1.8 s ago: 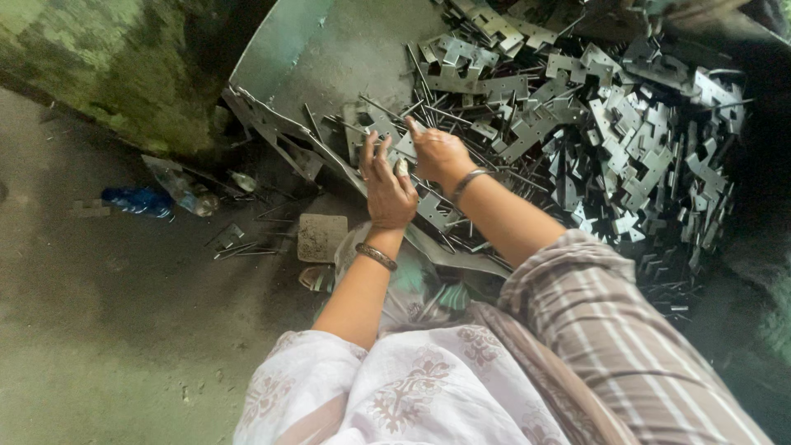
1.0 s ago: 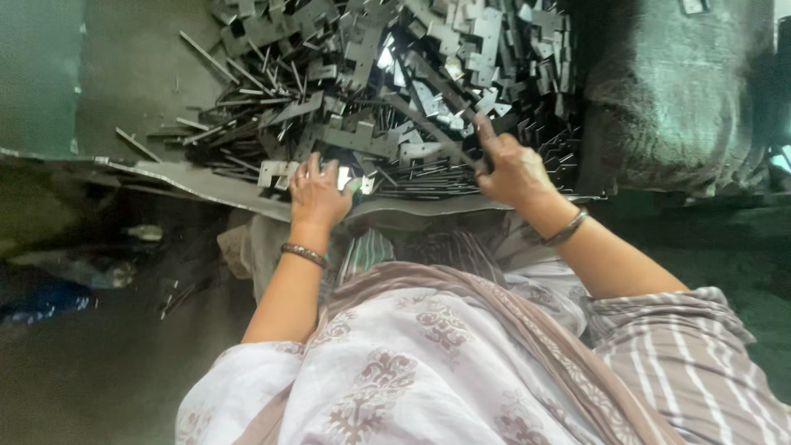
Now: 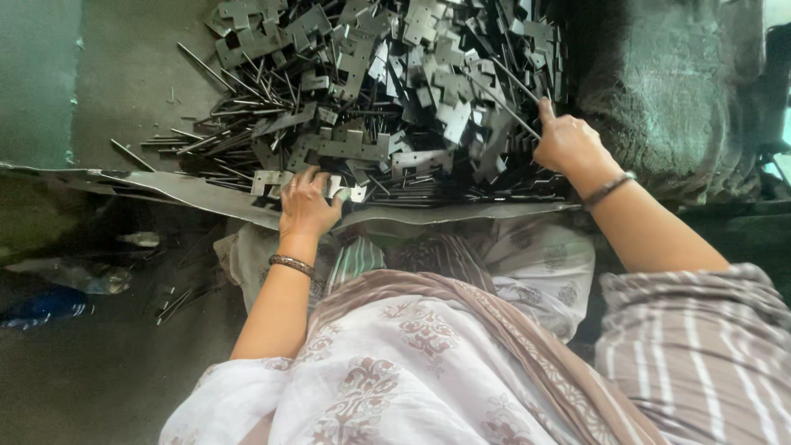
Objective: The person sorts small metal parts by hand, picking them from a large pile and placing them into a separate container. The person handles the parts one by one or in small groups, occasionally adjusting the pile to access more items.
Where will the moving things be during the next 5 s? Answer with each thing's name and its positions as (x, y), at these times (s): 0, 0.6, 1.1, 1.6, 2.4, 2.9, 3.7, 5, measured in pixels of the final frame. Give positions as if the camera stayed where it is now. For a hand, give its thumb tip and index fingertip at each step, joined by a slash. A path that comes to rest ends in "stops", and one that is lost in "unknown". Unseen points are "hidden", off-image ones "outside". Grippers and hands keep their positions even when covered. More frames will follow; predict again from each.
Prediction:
thin metal rods: (507, 96) (504, 95) (235, 140) hidden hidden hidden hidden hidden
notched metal hinge plate: (309, 187) (306, 186) (308, 184) (308, 181) (361, 152) (323, 168) (348, 178) (357, 138)
notched metal hinge plate: hidden hidden hidden hidden (491, 146) (488, 138) (509, 159) hidden
left hand: (339, 198)/(327, 174) (350, 196)/(334, 173) (373, 199)/(358, 182) (348, 206)/(333, 164) (341, 160)/(343, 137) (293, 161)/(288, 147) (359, 169)/(363, 158) (362, 148)/(353, 127)
right hand: (543, 147)/(547, 94) (521, 145)/(522, 117) (298, 198)/(297, 153) (410, 186)/(404, 155) (484, 178)/(485, 141) (508, 145)/(511, 139) (516, 158)/(519, 134) (516, 109)/(516, 96)

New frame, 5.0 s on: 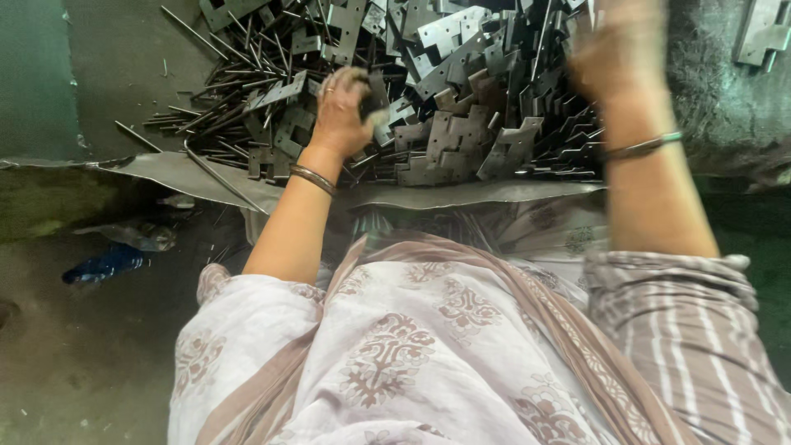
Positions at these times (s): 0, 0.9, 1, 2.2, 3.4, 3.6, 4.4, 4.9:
notched metal hinge plate: (371, 99) (249, 86) (246, 89) hidden hidden hidden hidden hidden
notched metal hinge plate: hidden (591, 62) (534, 66) hidden hidden hidden hidden hidden
notched metal hinge plate: hidden (381, 117) (381, 117) (375, 103) (361, 113) (411, 120) hidden hidden
notched metal hinge plate: hidden hidden hidden hidden (483, 82) (421, 125) hidden hidden
left hand: (376, 110)/(366, 88) (263, 75)/(264, 71) (234, 60)/(245, 52) (356, 124)/(353, 99) (378, 116)/(382, 89) (408, 104)/(432, 104) (331, 96)/(340, 74) (369, 128)/(368, 110)
right hand: (544, 50)/(544, 35) (623, 13)/(590, 17) (531, 60)/(525, 24) unknown

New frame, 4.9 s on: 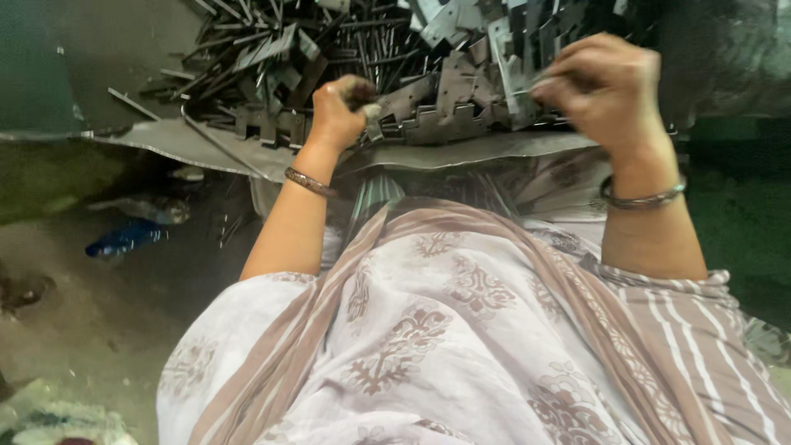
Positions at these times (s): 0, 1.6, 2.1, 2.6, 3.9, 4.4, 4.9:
notched metal hinge plate: (400, 100) (441, 78) hidden hidden hidden hidden hidden
notched metal hinge plate: hidden hidden (314, 131) (319, 44) (371, 100) hidden hidden
notched metal hinge plate: hidden (242, 114) (242, 114) (242, 114) (242, 114) (241, 115) (323, 51)
left hand: (370, 99)/(367, 79) (428, 96)/(402, 53) (316, 135)/(308, 117) (260, 37)/(265, 24) (365, 66)/(403, 66) (275, 135)/(251, 125) (273, 55)/(271, 42)
right hand: (542, 84)/(558, 76) (465, 109)/(462, 62) unknown

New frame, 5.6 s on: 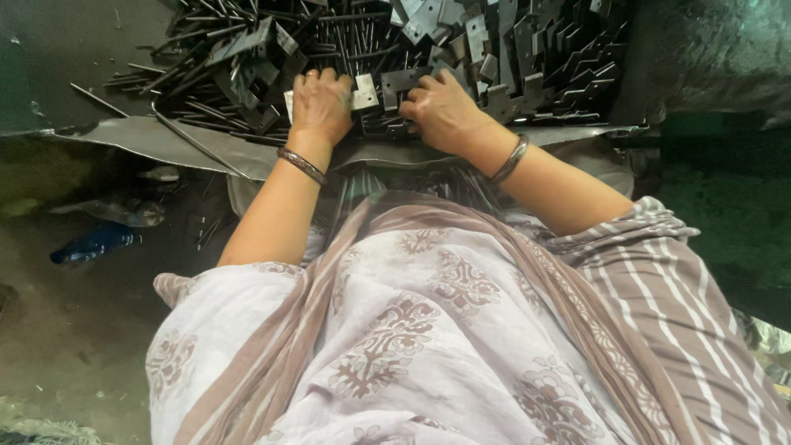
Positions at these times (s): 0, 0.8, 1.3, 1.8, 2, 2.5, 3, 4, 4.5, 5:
notched metal hinge plate: (331, 96) (371, 110) (515, 39) hidden hidden hidden hidden hidden hidden hidden
notched metal hinge plate: (410, 87) (414, 94) (507, 40) hidden hidden hidden hidden hidden hidden hidden
notched metal hinge plate: hidden hidden hidden (406, 86) (352, 30) (375, 87) (371, 92) (653, 34) hidden hidden
notched metal hinge plate: hidden hidden (515, 105) (515, 105) (494, 105) (563, 58) (486, 44) (703, 24) hidden hidden
notched metal hinge plate: hidden hidden hidden hidden hidden hidden hidden (357, 86) (377, 62) (385, 31)
left hand: (338, 99)/(342, 88) (354, 83)/(390, 69) (442, 85)/(422, 50) (391, 84)/(399, 71) (305, 35)/(294, 24) (381, 80)/(400, 45) (372, 78)/(384, 45) (340, 78)/(340, 70) (375, 72)/(373, 55) (386, 45)/(388, 15)
right hand: (425, 124)/(416, 111) (453, 96)/(450, 96) (518, 48)/(526, 7) (562, 49)/(575, 23) (508, 111)/(504, 95) (575, 41)/(576, 27) (472, 78)/(495, 21) (664, 21)/outside unknown

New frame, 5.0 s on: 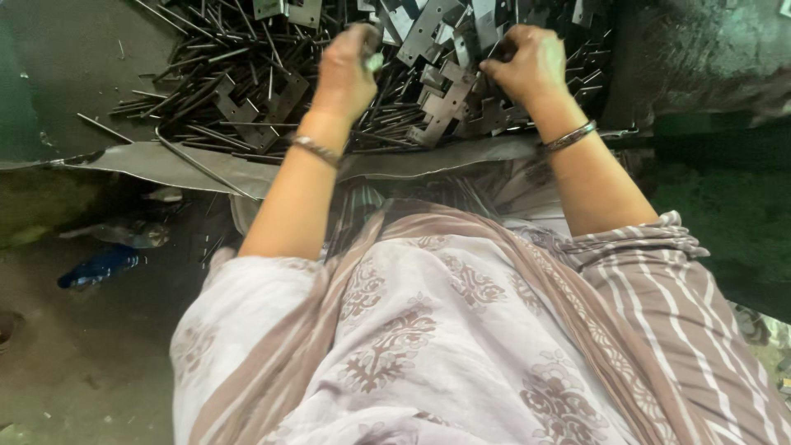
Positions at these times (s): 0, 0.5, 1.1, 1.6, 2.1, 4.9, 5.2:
notched metal hinge plate: (371, 47) (340, 83) (409, 92) (590, 51) hidden hidden hidden
notched metal hinge plate: (497, 52) (581, 55) (427, 87) (590, 51) hidden hidden hidden
notched metal hinge plate: (426, 27) (426, 27) (426, 27) (426, 27) (417, 65) (315, 30) (344, 58)
left hand: (373, 60)/(373, 32) (331, 99)/(338, 79) (385, 67)/(417, 60) (413, 145)/(400, 72) (374, 102)/(368, 90) (276, 8)/outside (360, 82)/(350, 63)
right hand: (485, 65)/(505, 47) (633, 14)/(621, 14) (438, 137)/(429, 82) (624, 42)/(617, 8) (461, 64)/(502, 26) (522, 27)/(505, 2) (516, 47)/(508, 39)

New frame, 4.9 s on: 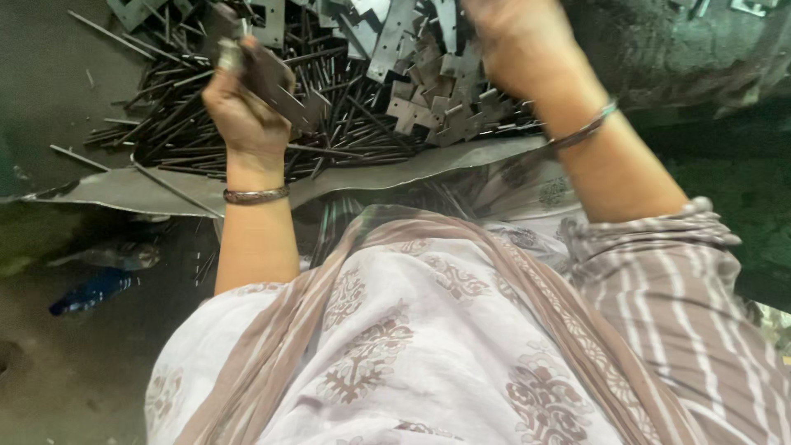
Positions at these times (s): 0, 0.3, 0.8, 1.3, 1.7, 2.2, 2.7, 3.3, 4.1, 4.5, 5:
notched metal hinge plate: (266, 74) (293, 100) (333, 137) (317, 143) (461, 52) hidden hidden hidden hidden hidden hidden
notched metal hinge plate: hidden hidden (478, 72) (447, 58) (452, 52) hidden hidden hidden hidden hidden hidden
notched metal hinge plate: hidden hidden (250, 142) (250, 142) (244, 120) (235, 91) (226, 60) (383, 118) (283, 94) (356, 113) (370, 117)
notched metal hinge plate: hidden hidden hidden hidden hidden hidden (472, 33) (509, 50) (446, 87) (441, 62) (428, 72)
left hand: (235, 51)/(246, 34) (329, 108)/(317, 91) (330, 132)/(344, 122) (328, 117)/(334, 85) (358, 152)/(342, 92) (291, 127)/(305, 120) (247, 95)/(222, 55) (376, 112)/(384, 105) (304, 87)/(294, 76) (376, 119)/(356, 67) (379, 109)/(390, 76)
right hand: (483, 43)/(465, 19) (482, 61)/(473, 53) (509, 93)/(502, 54) (457, 90)/(446, 59) (489, 80)/(483, 44) outside (484, 28)/(480, 7) (524, 70)/(517, 43) (455, 109)/(450, 77) (451, 94)/(443, 51) (437, 102)/(425, 98)

